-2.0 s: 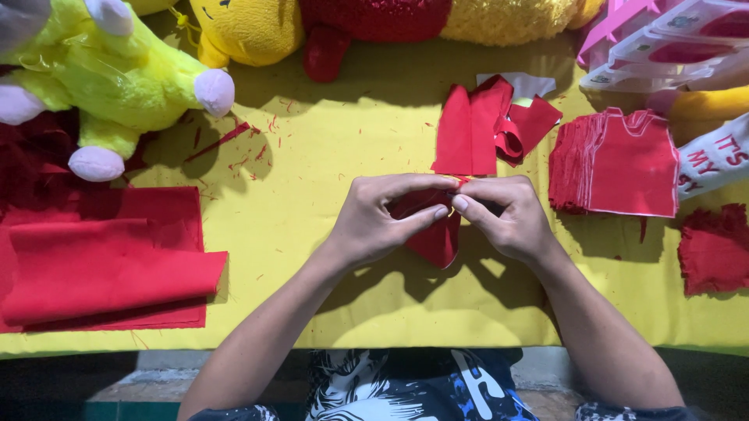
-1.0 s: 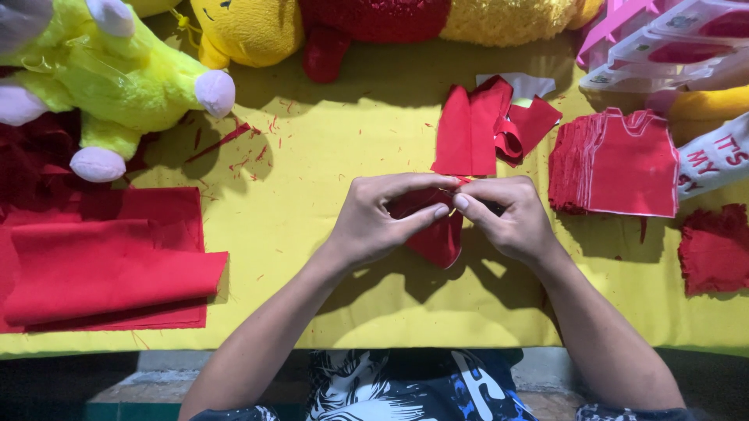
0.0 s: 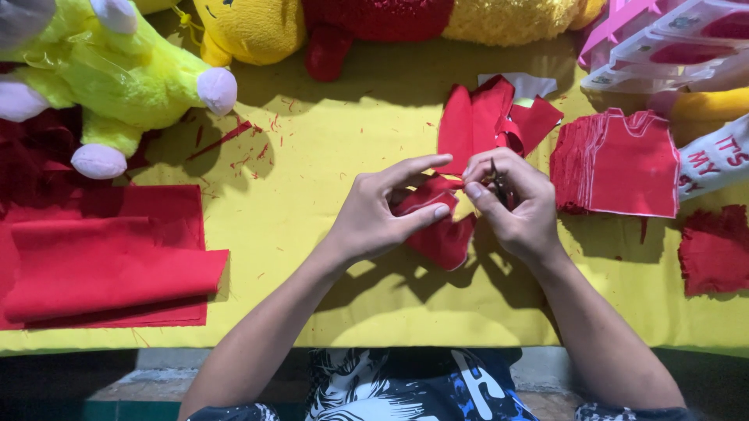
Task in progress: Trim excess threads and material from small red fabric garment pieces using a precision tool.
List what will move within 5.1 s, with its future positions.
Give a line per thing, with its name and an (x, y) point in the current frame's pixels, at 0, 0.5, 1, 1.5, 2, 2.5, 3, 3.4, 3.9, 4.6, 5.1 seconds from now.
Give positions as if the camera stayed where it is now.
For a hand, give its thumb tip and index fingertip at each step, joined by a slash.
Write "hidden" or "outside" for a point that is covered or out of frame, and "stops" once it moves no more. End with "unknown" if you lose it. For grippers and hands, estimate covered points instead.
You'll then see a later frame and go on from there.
red fabric garment piece with white outline: (438, 227) (416, 249) (432, 201) (424, 219) (444, 178) (437, 182) (430, 186) (398, 155) (387, 154) (393, 159) (395, 160)
small black thread snips: (500, 187) (500, 179) (506, 176) (488, 195) (516, 175) (509, 185) (502, 185) (490, 179) (465, 195) (458, 183) (459, 180)
left hand: (448, 208)/(451, 152) (435, 213)/(446, 191) (435, 220)/(432, 178) (431, 203)/(427, 144) (456, 228)/(459, 195) (451, 209)/(445, 204) (463, 217)/(463, 185) (440, 175)/(420, 166) (425, 171)/(410, 162) (428, 173)/(422, 172) (445, 171)/(428, 170)
right hand: (466, 182)/(468, 180) (475, 188)/(465, 169) (474, 181)/(475, 173) (448, 219)/(444, 203) (476, 175)/(479, 170) (471, 185)/(475, 183) (465, 181)/(465, 179) (491, 188)/(475, 156) (462, 194)/(444, 180) (464, 183)/(468, 216) (463, 179)/(473, 216)

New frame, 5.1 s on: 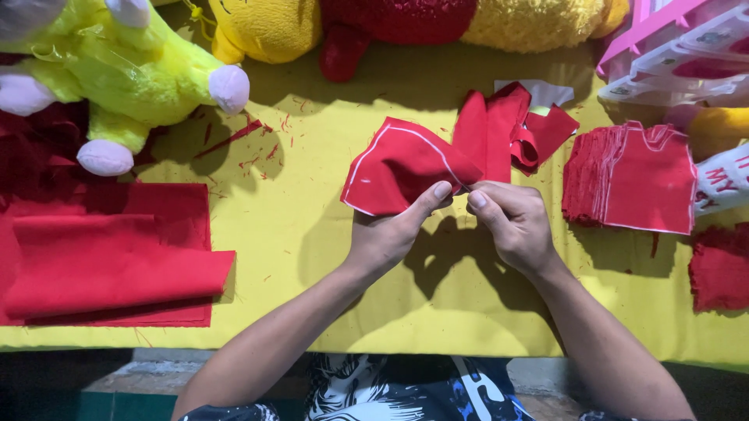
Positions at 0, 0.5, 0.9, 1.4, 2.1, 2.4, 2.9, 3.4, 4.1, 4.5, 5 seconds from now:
red fabric garment piece with white outline: (405, 168) (406, 168) (408, 168) (407, 167) (409, 169) (410, 169) (412, 169) (413, 170) (415, 172) stops

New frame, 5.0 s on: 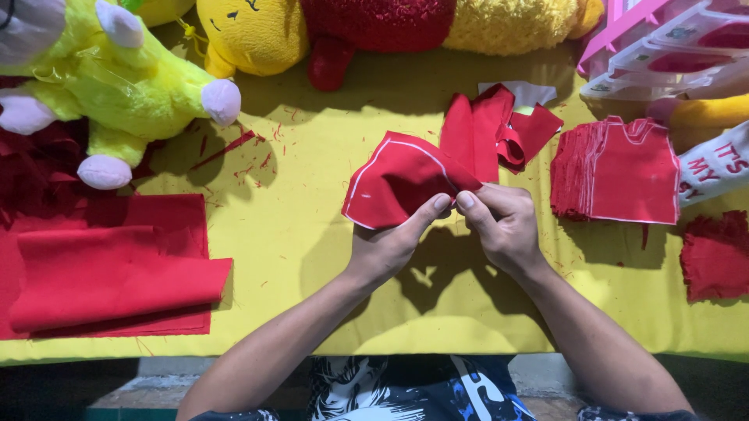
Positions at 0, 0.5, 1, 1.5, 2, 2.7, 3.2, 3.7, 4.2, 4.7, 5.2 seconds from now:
left hand: (440, 200)/(435, 188) (440, 202)/(438, 190) (439, 203)/(438, 191) (444, 203)/(440, 196) (447, 205)/(440, 198) (451, 205)/(450, 200) (451, 207)/(451, 196) (449, 209)/(442, 189) (448, 214)/(438, 189) (412, 184)/(418, 173) (409, 188)/(421, 178)
right hand: (462, 190)/(471, 229) (463, 190)/(470, 229) (461, 191)/(469, 231) (463, 191)/(470, 231) (461, 192)/(469, 231) (465, 195)/(467, 226) (465, 193)/(460, 224) (466, 192)/(463, 226) (468, 190)/(469, 228) (465, 195)/(469, 230) (477, 184)/(467, 213)

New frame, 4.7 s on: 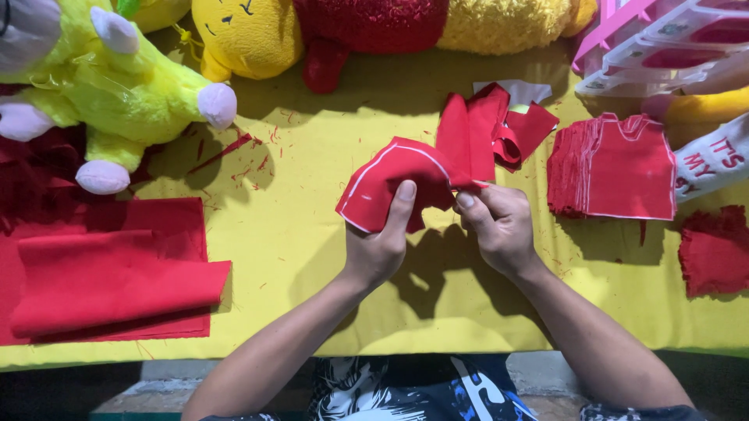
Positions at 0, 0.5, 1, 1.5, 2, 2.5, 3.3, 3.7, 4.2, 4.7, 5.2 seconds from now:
red fabric garment piece with white outline: (396, 181) (404, 176) (390, 165) (385, 172) (383, 170) (382, 181) (390, 191) stops
small black thread snips: (458, 193) (463, 189) (460, 184) (454, 206) (452, 204) (449, 204) (454, 208) (454, 205) (453, 205) (448, 203) (447, 202)
left hand: (407, 183)/(413, 171) (405, 187)/(417, 176) (401, 170)/(409, 152) (391, 174)/(394, 156) (416, 180)/(397, 149) (417, 199)/(396, 168) (424, 199)/(410, 179) (433, 200)/(413, 168) (424, 197)/(409, 172) (428, 194)/(414, 175) (431, 195)/(415, 172)
right hand: (461, 193)/(466, 228) (473, 181)/(463, 211) (471, 187)/(452, 172) (441, 205)/(429, 187) (439, 202)/(430, 193) (439, 203)/(427, 188) (442, 205)/(432, 197) (444, 205)/(434, 205) (442, 201)/(441, 216) (444, 200)/(446, 222) (444, 198)/(445, 220)

